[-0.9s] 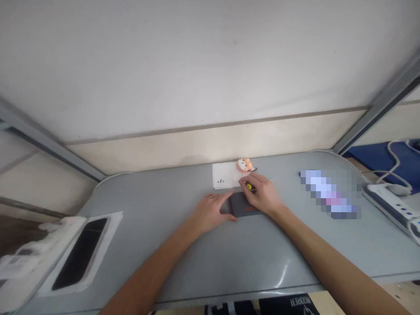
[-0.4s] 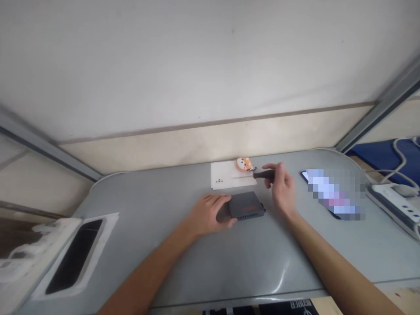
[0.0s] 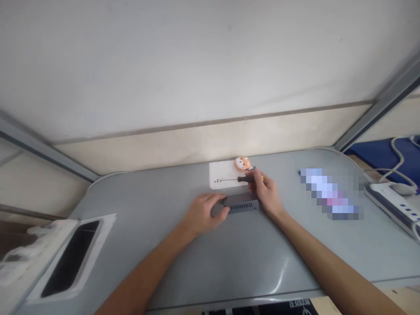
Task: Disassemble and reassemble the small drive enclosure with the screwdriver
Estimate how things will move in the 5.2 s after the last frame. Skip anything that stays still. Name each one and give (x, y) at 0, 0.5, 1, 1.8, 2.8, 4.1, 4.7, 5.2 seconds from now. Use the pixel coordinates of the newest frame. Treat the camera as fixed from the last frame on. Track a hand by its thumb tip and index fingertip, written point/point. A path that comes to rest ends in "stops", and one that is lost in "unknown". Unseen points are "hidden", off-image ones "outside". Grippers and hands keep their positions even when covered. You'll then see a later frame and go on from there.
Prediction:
dark gray drive enclosure: (241, 204) (235, 197) (236, 197) (236, 197) (234, 196) (229, 197) stops
black and yellow screwdriver: (244, 179) (255, 179) (251, 184) (250, 184) (241, 177) (262, 180) (247, 176) (240, 179)
left hand: (226, 208)/(228, 200) (219, 192)/(221, 197) (218, 201)/(222, 192) (221, 200)/(222, 197) (220, 200)/(224, 197) (227, 202)/(235, 195) (226, 204)/(242, 200) (217, 205)/(224, 199)
right hand: (256, 170)/(246, 177) (270, 164)/(258, 174) (264, 167)/(254, 178) (263, 168)/(255, 179) (254, 170)/(244, 175) (274, 163)/(266, 174) (262, 166)/(251, 174) (251, 171)/(243, 177)

